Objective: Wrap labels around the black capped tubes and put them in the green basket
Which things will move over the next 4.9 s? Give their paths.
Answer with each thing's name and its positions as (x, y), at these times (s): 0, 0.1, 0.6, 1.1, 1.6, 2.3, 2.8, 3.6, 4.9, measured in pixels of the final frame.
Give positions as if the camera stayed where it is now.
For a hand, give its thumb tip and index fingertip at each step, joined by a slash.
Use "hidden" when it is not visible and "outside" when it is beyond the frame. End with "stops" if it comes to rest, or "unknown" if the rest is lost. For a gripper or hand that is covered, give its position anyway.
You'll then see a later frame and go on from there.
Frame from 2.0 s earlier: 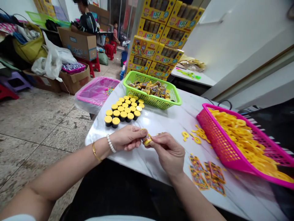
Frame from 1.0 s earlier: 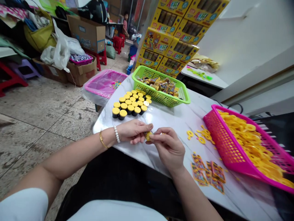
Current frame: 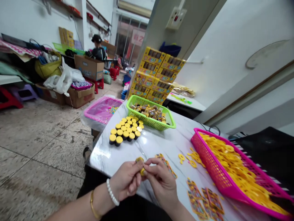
yellow-capped tube with label already on: (141, 166) (145, 160) hidden hidden hidden hidden hidden hidden hidden
black tube with yellow cap: (131, 137) (131, 137) (131, 137) (131, 137) (131, 137) (131, 137) (131, 137) (133, 160) (132, 156)
yellow printed label sleeve: (160, 158) (160, 158) (160, 158) (157, 153) (132, 168) (126, 160) (118, 160) (125, 157) (123, 154)
left hand: (143, 159)/(139, 181) (142, 162)/(145, 175) (113, 170)/(116, 178) (127, 156)/(127, 165) (132, 160)/(129, 166) (128, 164)/(127, 163) (117, 159)/(117, 159) (123, 156)/(123, 156) (124, 148)/(122, 155)
right hand: (146, 174)/(144, 174) (151, 161)/(148, 159) (165, 152)/(164, 152) (163, 156)/(161, 154) (133, 163)/(133, 173) (128, 161)/(129, 176) (132, 139)/(134, 135) (132, 156)/(129, 159) (131, 156)/(134, 152)

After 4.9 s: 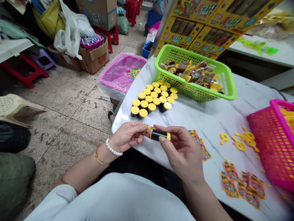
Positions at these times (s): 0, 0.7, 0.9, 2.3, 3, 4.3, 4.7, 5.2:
black tube with yellow cap: (160, 136) (165, 141) (164, 141) (162, 138) (162, 138) (175, 134) (173, 137) (169, 141)
yellow printed label sleeve: (148, 131) (148, 136) (148, 136) (158, 135) (160, 137) (172, 133) (168, 136) (168, 139)
left hand: (149, 126)/(146, 131) (159, 141)/(157, 135) (161, 144)/(160, 135) (168, 141)/(164, 135) (167, 140)/(163, 134) (169, 134)/(161, 125) (168, 135)/(163, 133) (165, 132)/(160, 126)
right hand: (160, 136)/(163, 131) (165, 147)/(170, 136) (164, 148)/(168, 137) (168, 145)/(169, 136) (167, 146)/(170, 139) (178, 138)/(181, 135) (177, 145)/(176, 129) (173, 148)/(179, 146)

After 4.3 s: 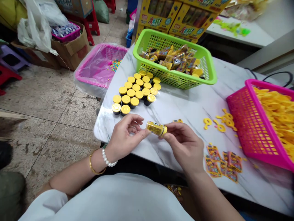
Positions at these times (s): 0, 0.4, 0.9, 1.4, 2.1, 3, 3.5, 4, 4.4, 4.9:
black tube with yellow cap: (158, 130) (156, 133) (152, 137) (150, 138) (150, 135) (149, 141) (150, 140) (153, 136) (147, 135) (155, 135)
yellow printed label sleeve: (155, 128) (152, 132) (151, 135) (148, 137) (148, 134) (149, 140) (149, 139) (152, 135) (144, 133) (154, 134)
left hand: (152, 130)/(144, 122) (151, 132)/(147, 129) (147, 129)/(143, 123) (148, 129)/(141, 125) (157, 129)/(151, 134) (160, 129)/(145, 139) (156, 128)/(148, 138) (155, 132)/(152, 130) (153, 134)/(151, 135) (155, 127)/(147, 129)
right hand: (161, 133)/(165, 128) (160, 141)/(159, 123) (157, 144)/(162, 141) (154, 141)/(154, 132) (155, 134)/(152, 131) (154, 145)/(156, 140) (159, 144)/(164, 142) (155, 142)/(160, 130) (149, 141)/(153, 135) (158, 131)/(158, 131)

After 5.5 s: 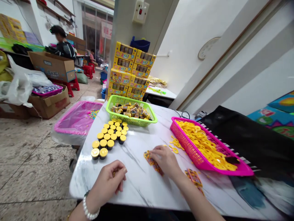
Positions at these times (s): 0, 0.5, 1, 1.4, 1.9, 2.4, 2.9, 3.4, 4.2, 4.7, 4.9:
yellow printed label sleeve: (148, 156) (141, 154) (142, 154) (130, 170) (123, 173) (118, 176) (111, 177) (105, 175) (100, 173) (96, 177) (90, 183)
left hand: (127, 167)/(124, 175) (126, 169)/(121, 176) (126, 165)/(122, 175) (130, 167)/(128, 174) (116, 169)/(114, 172) (109, 170)/(106, 176) (105, 174)/(104, 177) (104, 179)/(103, 178) (91, 176)/(87, 174) (95, 178)/(94, 178) (92, 179)/(90, 182)
right hand: (151, 152)/(149, 153) (144, 155)/(143, 159) (145, 152)/(145, 156) (132, 164)/(135, 156) (124, 169)/(126, 180) (121, 172)/(122, 185) (116, 176)/(115, 183) (108, 180)/(110, 189) (104, 174)/(108, 184) (100, 181)/(106, 191) (99, 174)/(102, 174)

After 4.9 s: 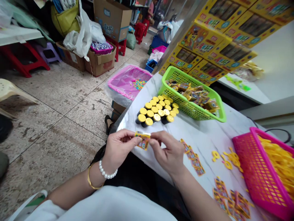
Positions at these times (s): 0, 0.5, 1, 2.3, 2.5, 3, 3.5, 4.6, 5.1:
black tube with yellow cap: (147, 123) (159, 126) (161, 140) (153, 141) (154, 142) (159, 142) (160, 142) hidden hidden
yellow printed label sleeve: (142, 141) (139, 135) (147, 136) (150, 140) (150, 141) (156, 141) (159, 141) hidden hidden
left hand: (143, 138)/(139, 139) (139, 133)/(135, 133) (147, 133)/(143, 135) (165, 151)/(157, 141) (163, 149)/(156, 136) (168, 147)/(165, 141) (166, 139)/(159, 142) (166, 139)/(159, 142) (171, 145)/(162, 148)
right hand: (149, 137)/(149, 139) (157, 130)/(161, 119) (164, 141)/(160, 135) (157, 150)/(160, 138) (159, 150)/(162, 139) (162, 151)/(167, 142) (164, 146)/(163, 135) (200, 131)/(198, 130) (185, 142)/(184, 143)

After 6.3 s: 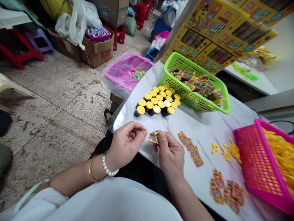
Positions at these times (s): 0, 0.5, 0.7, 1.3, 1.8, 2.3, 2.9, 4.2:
black tube with yellow cap: (156, 110) (156, 110) (156, 110) (156, 110) (154, 110) (164, 135) (172, 137) (168, 144)
yellow printed label sleeve: (155, 138) (150, 135) (147, 135) (140, 132) (139, 131) (146, 130) (149, 131) (158, 140)
left hand: (147, 132)/(146, 133) (145, 132)/(144, 133) (146, 134)/(146, 133) (143, 136)/(141, 134) (141, 130)/(138, 131) (147, 126)/(144, 129) (147, 127)/(144, 128) (151, 135)/(148, 137)
right hand: (158, 131)/(154, 142) (155, 133)/(151, 142) (153, 134)/(149, 142) (143, 136)/(143, 145) (154, 110)/(160, 116) (168, 138)/(167, 128) (181, 138)/(174, 132) (166, 139)/(167, 140)

